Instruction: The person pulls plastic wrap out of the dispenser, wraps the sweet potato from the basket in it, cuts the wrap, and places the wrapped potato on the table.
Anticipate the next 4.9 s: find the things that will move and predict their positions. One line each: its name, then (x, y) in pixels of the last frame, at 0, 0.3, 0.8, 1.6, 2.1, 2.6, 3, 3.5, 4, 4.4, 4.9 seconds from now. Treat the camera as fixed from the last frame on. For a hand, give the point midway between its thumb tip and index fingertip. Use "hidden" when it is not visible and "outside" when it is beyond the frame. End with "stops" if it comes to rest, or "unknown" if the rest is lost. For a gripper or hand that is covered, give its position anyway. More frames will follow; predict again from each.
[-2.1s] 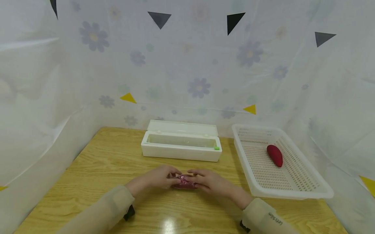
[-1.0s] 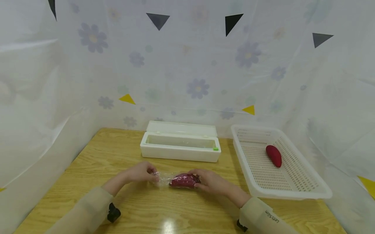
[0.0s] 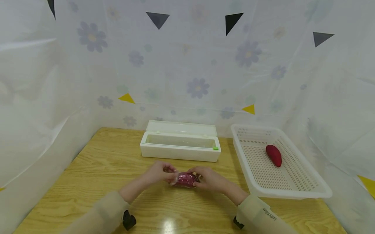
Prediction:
right hand: (192, 179) (191, 179) (191, 178) (191, 178) (191, 177) (191, 178) (191, 178) (198, 174) (213, 186) (216, 180) (201, 173)

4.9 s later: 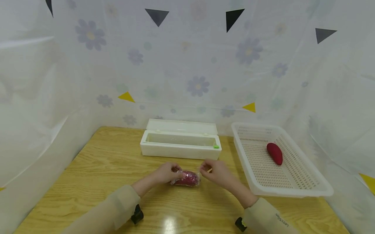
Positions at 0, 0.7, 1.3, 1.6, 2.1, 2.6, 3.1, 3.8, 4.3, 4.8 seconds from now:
left hand: (186, 174) (185, 174) (185, 175) (186, 174) (183, 179) (185, 179) (185, 180) (184, 179) (179, 180) (180, 183)
right hand: (202, 171) (191, 169) (188, 173) (188, 173) (192, 169) (194, 178) (193, 178) (193, 177) (191, 178) (187, 179)

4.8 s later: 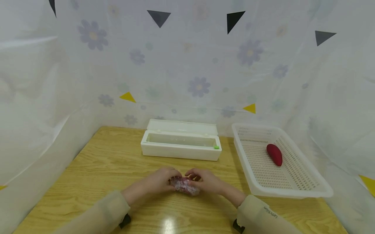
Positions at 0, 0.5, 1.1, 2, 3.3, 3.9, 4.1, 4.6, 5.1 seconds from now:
plastic-wrapped purple sweet potato: (184, 184) (186, 180) (184, 182) (162, 167) (124, 152) (121, 153) (121, 153) (122, 153) (116, 155)
left hand: (181, 184) (184, 181) (186, 182) (164, 168) (125, 154) (122, 155) (121, 155) (125, 148) (146, 136)
right hand: (188, 180) (191, 179) (187, 180) (198, 153) (207, 144) stops

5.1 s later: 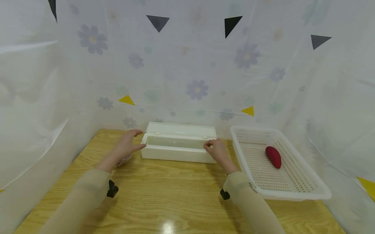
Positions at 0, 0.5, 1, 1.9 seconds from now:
left hand: (146, 139) (158, 138) stops

